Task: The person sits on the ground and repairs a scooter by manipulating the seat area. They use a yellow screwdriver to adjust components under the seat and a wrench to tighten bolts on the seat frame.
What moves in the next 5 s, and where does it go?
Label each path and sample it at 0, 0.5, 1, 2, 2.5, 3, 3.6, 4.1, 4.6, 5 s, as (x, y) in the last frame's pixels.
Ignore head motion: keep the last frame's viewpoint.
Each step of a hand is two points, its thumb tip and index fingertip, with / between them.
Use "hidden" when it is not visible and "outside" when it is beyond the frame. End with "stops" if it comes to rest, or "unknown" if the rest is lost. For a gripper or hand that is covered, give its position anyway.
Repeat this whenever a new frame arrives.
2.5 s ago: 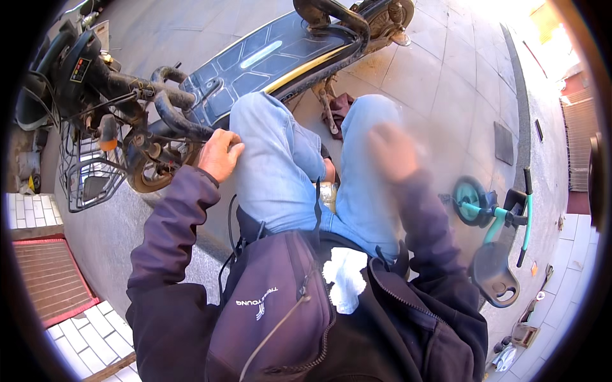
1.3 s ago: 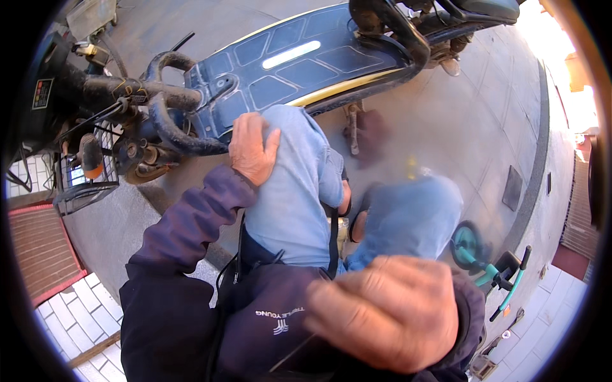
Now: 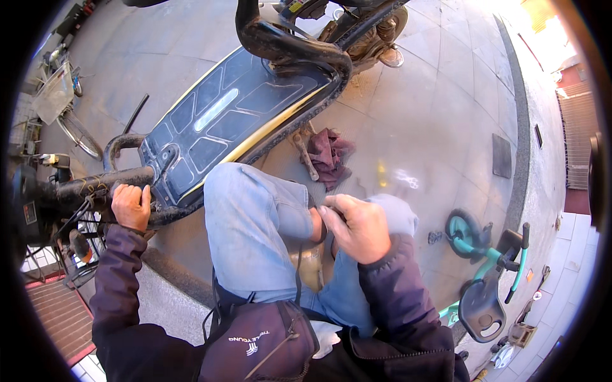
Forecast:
left hand: (147, 186)/(139, 200) (147, 183)/(139, 195) (148, 184)/(140, 195) (146, 185)/(140, 197) (177, 82)/(176, 79) outside outside outside outside outside
right hand: (326, 211)/(329, 206) (330, 221)/(334, 214) (315, 238)/(321, 233) (274, 240)/(278, 231) (270, 247)/(276, 239) (295, 261)/(295, 249) (301, 255)/(301, 240) (285, 231)/(285, 221) (267, 205)/(269, 198) (256, 202)/(259, 197)

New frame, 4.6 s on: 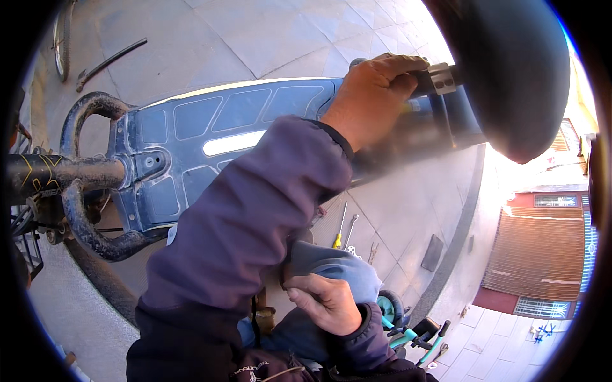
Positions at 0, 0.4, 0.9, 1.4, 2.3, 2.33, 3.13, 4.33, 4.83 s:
left hand: (411, 82)/(421, 71) (434, 90)/(439, 70) (455, 87)/(451, 67) (446, 86)/(454, 69) (437, 92)/(438, 75) (436, 89)/(436, 75) (421, 69)/(421, 49) (426, 75)/(431, 61) (430, 73)/(428, 61)
right hand: (292, 294)/(291, 285) (279, 286)/(278, 278) (287, 282)/(281, 266) (279, 284)/(285, 280) (290, 293)/(287, 283) (293, 294)/(290, 284) (379, 348)/(376, 343) (379, 344)/(374, 341) (380, 342)/(374, 340)

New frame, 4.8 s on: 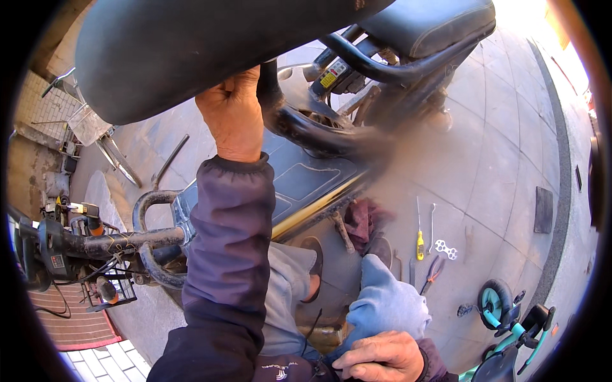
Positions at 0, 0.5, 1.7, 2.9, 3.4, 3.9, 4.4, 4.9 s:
left hand: (257, 52)/(251, 46) (248, 48)/(242, 32) (280, 40)/(267, 37) (256, 25)/(255, 8) (228, 62)/(246, 42) (236, 66)/(242, 43) (235, 76)/(235, 58) (242, 77)/(243, 61)
right hand: (353, 369)/(343, 364) (351, 372)/(343, 366) outside (378, 372)/(364, 365) (377, 374)/(363, 372) (370, 369)/(353, 365) (357, 354)/(341, 348) (346, 335)/(333, 332)

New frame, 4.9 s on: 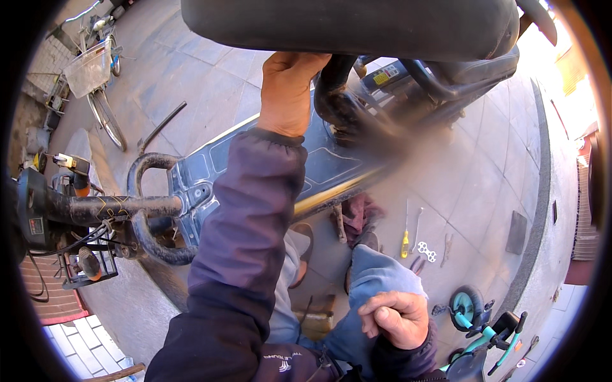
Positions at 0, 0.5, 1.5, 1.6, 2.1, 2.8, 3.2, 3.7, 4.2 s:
left hand: (321, 51)/(327, 37) (321, 60)/(326, 37) (291, 37)/(298, 19) (291, 37)/(299, 20) (308, 44)/(306, 20) (302, 35)/(315, 22) (302, 35)/(317, 20) (302, 38)/(313, 22) (318, 21)/(305, 11)
right hand: (379, 311)/(364, 310) (376, 316)/(360, 315) (467, 299)/(448, 303) (469, 298)/(451, 302) (465, 294)/(445, 299) (462, 293)/(443, 299) (458, 292)/(442, 300) (459, 291)/(442, 299) (458, 293)/(446, 291)

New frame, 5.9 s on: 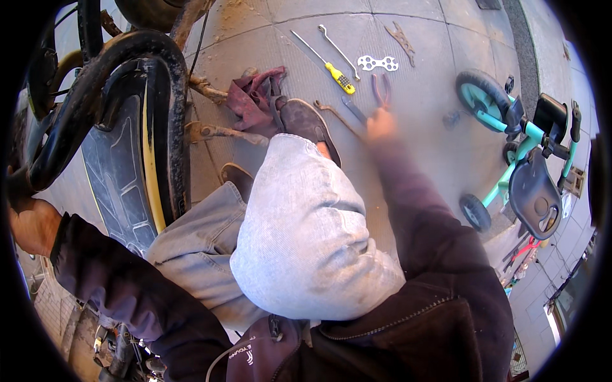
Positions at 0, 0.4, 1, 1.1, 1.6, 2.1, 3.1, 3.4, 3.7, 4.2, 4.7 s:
yellow-handled screwdriver: (331, 69) (330, 67) (251, 95) (103, 181) hidden hidden hidden hidden hidden hidden hidden
right hand: (369, 118)/(373, 113) (339, 88)/(347, 81) (405, 106)/(395, 58) (419, 134)/(403, 35) unknown

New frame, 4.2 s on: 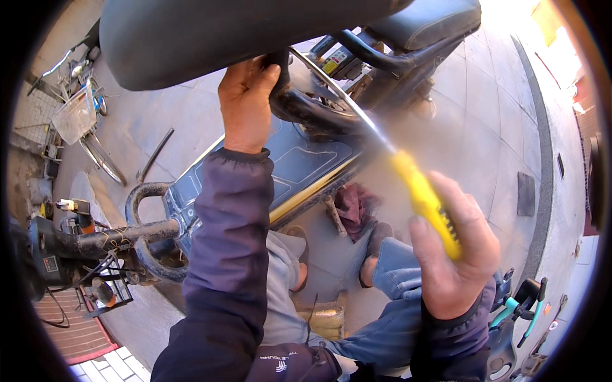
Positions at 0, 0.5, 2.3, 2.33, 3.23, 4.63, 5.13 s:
yellow-handled screwdriver: (401, 161) (377, 164) (388, 148) (389, 148) (405, 155) (416, 144) (424, 142)
left hand: (275, 69)/(263, 37) (254, 56)/(251, 41) (263, 34)/(263, 39) (263, 36)/(263, 39) (266, 33)/(266, 21) (272, 28)/(269, 19) (275, 29)/(277, 23)
right hand: (415, 224)/(436, 173) (391, 223)/(417, 174) (410, 206)/(424, 160) (411, 205)/(423, 159) (417, 195)/(428, 153) (419, 188)/(445, 134) (469, 163)/(421, 153)

